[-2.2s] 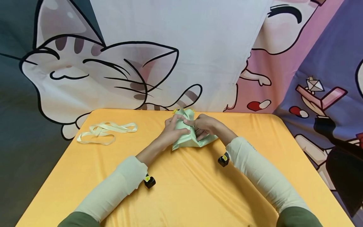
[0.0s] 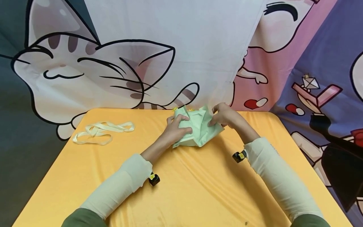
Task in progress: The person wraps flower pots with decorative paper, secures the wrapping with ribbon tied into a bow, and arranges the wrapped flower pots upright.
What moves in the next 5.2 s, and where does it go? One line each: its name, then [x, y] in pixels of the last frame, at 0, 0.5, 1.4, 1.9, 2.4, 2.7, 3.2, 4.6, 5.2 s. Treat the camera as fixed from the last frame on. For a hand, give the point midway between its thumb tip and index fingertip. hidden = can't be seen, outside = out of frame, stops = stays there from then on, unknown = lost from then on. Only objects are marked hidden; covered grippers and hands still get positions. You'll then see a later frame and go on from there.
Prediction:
right hand: [209, 120] [205, 119] [198, 130] [195, 132] [194, 134] [196, 133] [217, 132] [192, 121] [191, 119]

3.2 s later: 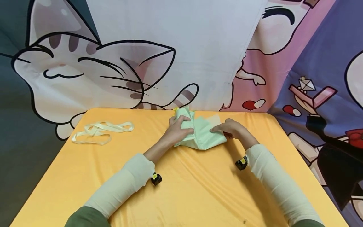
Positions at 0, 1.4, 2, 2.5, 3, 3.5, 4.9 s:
left hand: [191, 126] [191, 124] [187, 122] [188, 124] [185, 122] [184, 125] [191, 130]
right hand: [216, 132] [191, 121] [190, 119] [188, 119] [185, 124] [184, 121] [197, 113]

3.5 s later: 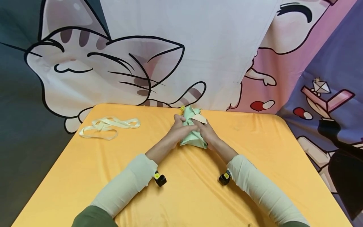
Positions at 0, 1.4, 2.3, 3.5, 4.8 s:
flower pot wrapped in mint green paper: [193, 129] [193, 128] [194, 128] [190, 128] [190, 142]
left hand: [190, 124] [198, 130] [198, 130] [186, 128] [182, 143]
right hand: [191, 120] [204, 112] [196, 109] [192, 131] [188, 149]

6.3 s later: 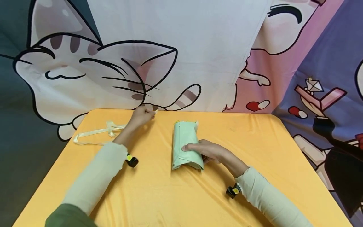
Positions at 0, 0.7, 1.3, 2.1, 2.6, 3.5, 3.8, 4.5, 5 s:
cream satin ribbon: [112, 131] [124, 128] [124, 127] [128, 127] [130, 128] [130, 128] [130, 128] [131, 127] [142, 130]
left hand: [154, 114] [174, 115] [169, 132] [174, 111] [166, 119] [183, 146] stops
right hand: [185, 153] [185, 153] [184, 153] [184, 153] [184, 152] [184, 152] [183, 152] [197, 123] [207, 126]

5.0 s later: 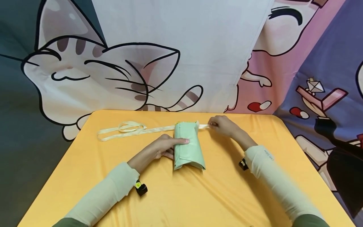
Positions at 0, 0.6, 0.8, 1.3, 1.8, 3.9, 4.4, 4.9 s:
cream satin ribbon: [145, 131] [170, 129] stops
left hand: [185, 146] [185, 146] [185, 146] [185, 146] [186, 145] [163, 139] [182, 148] [182, 152]
right hand: [209, 126] [251, 129] [251, 129] [210, 136] [188, 146] [186, 149] [186, 150] [189, 151]

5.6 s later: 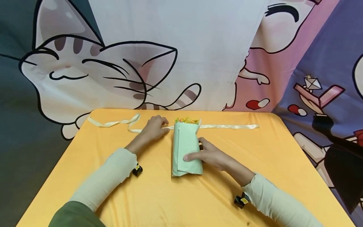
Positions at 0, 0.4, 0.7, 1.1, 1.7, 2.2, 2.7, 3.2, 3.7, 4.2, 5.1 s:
cream satin ribbon: [168, 127] [170, 135] [168, 145] [168, 146] [148, 137] [148, 137] [148, 137] [148, 137] [148, 137] [151, 139] [152, 136]
left hand: [167, 127] [172, 138] [172, 149] [171, 149] [175, 139] [181, 146] [179, 143] [180, 150] [183, 152] [183, 151] [181, 148]
right hand: [188, 151] [188, 150] [188, 148] [184, 146] [184, 147] [185, 148] [186, 148] [189, 153] [193, 154] [213, 133] [226, 145]

